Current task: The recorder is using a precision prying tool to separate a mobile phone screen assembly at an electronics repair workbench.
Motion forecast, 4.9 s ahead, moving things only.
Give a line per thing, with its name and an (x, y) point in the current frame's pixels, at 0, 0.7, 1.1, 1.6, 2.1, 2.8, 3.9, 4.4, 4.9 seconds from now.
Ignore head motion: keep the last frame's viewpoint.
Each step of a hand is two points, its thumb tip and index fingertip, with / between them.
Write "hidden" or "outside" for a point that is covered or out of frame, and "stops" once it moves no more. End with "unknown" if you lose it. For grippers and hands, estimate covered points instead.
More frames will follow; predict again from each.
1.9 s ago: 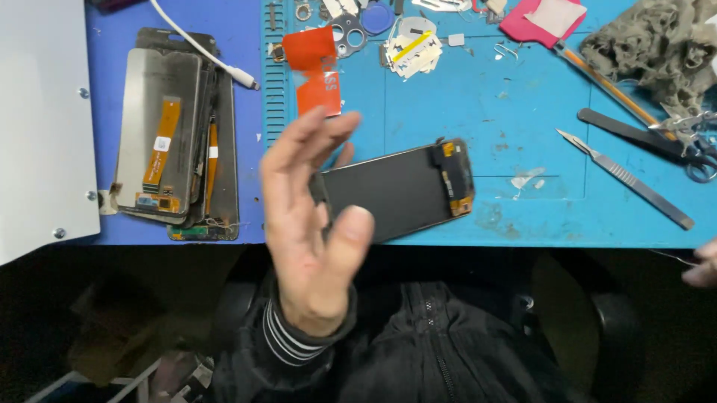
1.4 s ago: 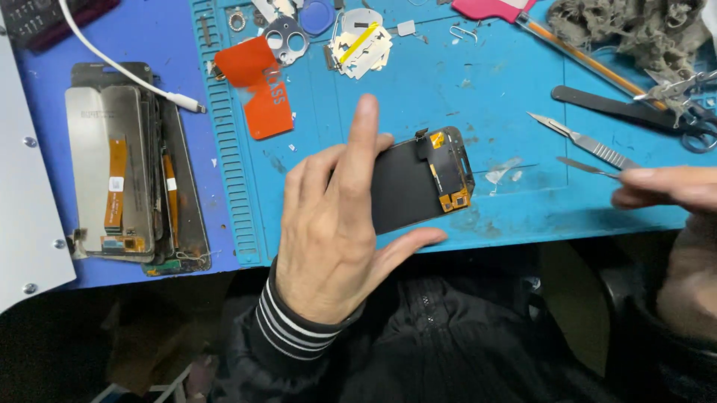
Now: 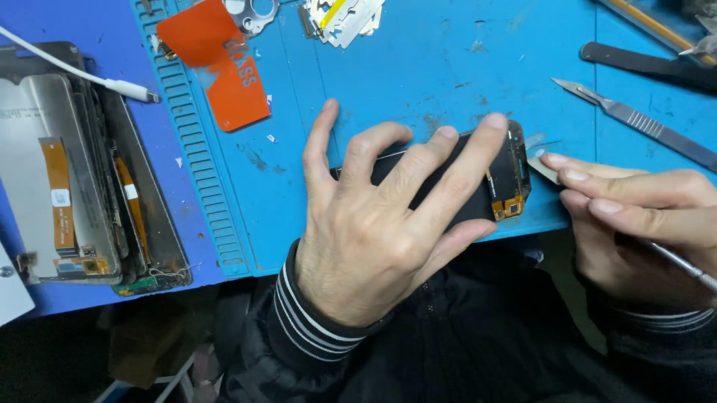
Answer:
black phone screen assembly with orange flex connectors: (431, 179) (432, 187) (431, 189) (418, 185) (415, 185) (412, 188) (414, 195) stops
double-ended metal prying tool: (663, 253) (654, 256) (648, 254) (674, 238) (645, 260) (657, 270) (642, 240) (633, 257) (640, 249)
left hand: (505, 217)/(494, 127) (489, 226)/(494, 151) (486, 226)/(490, 152) (484, 216)/(485, 151) (485, 223)/(496, 158) (479, 219)/(492, 155) (484, 232)/(489, 169) stops
right hand: (572, 179)/(561, 195) (564, 187)/(560, 216) (554, 183)/(555, 211) (581, 173)/(608, 195) (552, 219)/(555, 212) (561, 231)/(558, 220) (541, 177)/(573, 197) (543, 196)/(572, 205) (550, 194)/(570, 202)

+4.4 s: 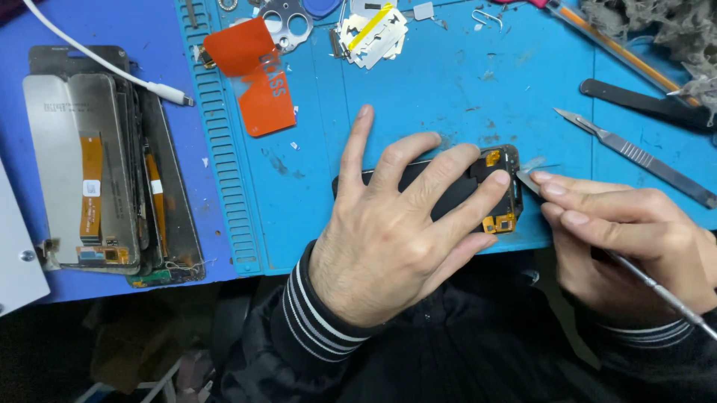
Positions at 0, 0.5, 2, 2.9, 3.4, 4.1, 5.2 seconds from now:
double-ended metal prying tool: (630, 266) (635, 261) (715, 207) (671, 256) (628, 275) (622, 281) (604, 294)
right hand: (546, 209)/(573, 216) (552, 208)/(571, 214) (659, 188)/(631, 185) (582, 196)/(614, 211) (543, 230)/(564, 216) (551, 243)/(561, 215) (529, 210)/(548, 220)

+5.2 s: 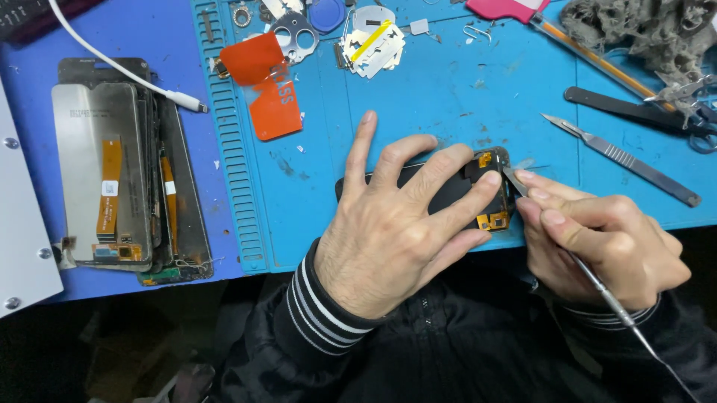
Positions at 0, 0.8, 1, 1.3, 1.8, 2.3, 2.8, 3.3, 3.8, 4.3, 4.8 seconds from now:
right hand: (521, 203)/(539, 211) (517, 198)/(537, 213) (518, 203)/(537, 216) (515, 210)/(540, 228) (513, 201)/(532, 215) (518, 196)/(534, 210) (518, 204)/(539, 225) (518, 194)/(536, 219) (522, 200)/(540, 210) (523, 198)/(533, 229) (522, 195)/(539, 213)

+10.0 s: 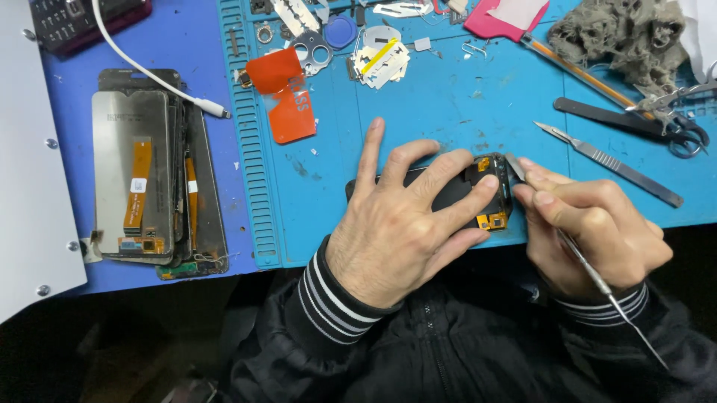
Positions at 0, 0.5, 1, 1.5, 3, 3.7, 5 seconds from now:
black phone screen assembly with orange flex connectors: (429, 198) (428, 198) (430, 198) (437, 203) (455, 212) (453, 218) (451, 210)
double-ended metal prying tool: (584, 261) (580, 262) (577, 267) (676, 198) (536, 149) (569, 147) (542, 107)
left hand: (484, 231)/(491, 181) (483, 232)/(491, 182) (485, 230)/(493, 181) (487, 239)/(499, 189) (510, 250)/(516, 205) (508, 255)/(511, 209) (503, 247)/(512, 202)
right hand: (517, 187)/(538, 199) (514, 183)/(533, 196) (516, 186)/(536, 204) (655, 228)/(610, 205) (537, 133)/(530, 122) (548, 153)/(513, 130) (505, 115)/(518, 97)

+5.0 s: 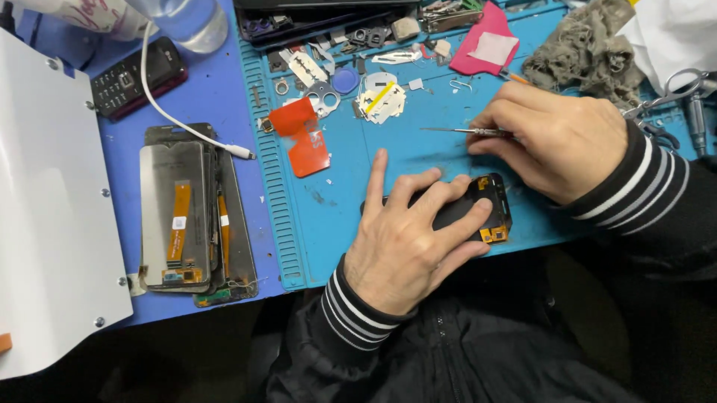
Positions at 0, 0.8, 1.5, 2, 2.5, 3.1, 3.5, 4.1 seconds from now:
black phone screen assembly with orange flex connectors: (437, 217) (465, 200) (473, 223) (473, 223) (475, 224) (499, 277) (512, 291) (503, 293)
double-ended metal prying tool: (502, 133) (573, 124) (599, 218) (617, 114) (641, 89) (683, 208) (666, 157) (690, 195)
left hand: (485, 245)/(484, 204) (418, 198)/(454, 171) (521, 252)/(525, 247) (515, 261)/(520, 258) (538, 258)/(538, 254) (569, 283)/(581, 232) (499, 234)/(495, 235) (497, 274)/(534, 244)
right hand: (474, 142)/(483, 129) (543, 138)/(542, 139) (562, 221)/(557, 228) (596, 110)/(599, 115) (620, 60)/(620, 70) (545, 239)/(571, 220) (579, 173)/(601, 116) (488, 246)/(452, 211)

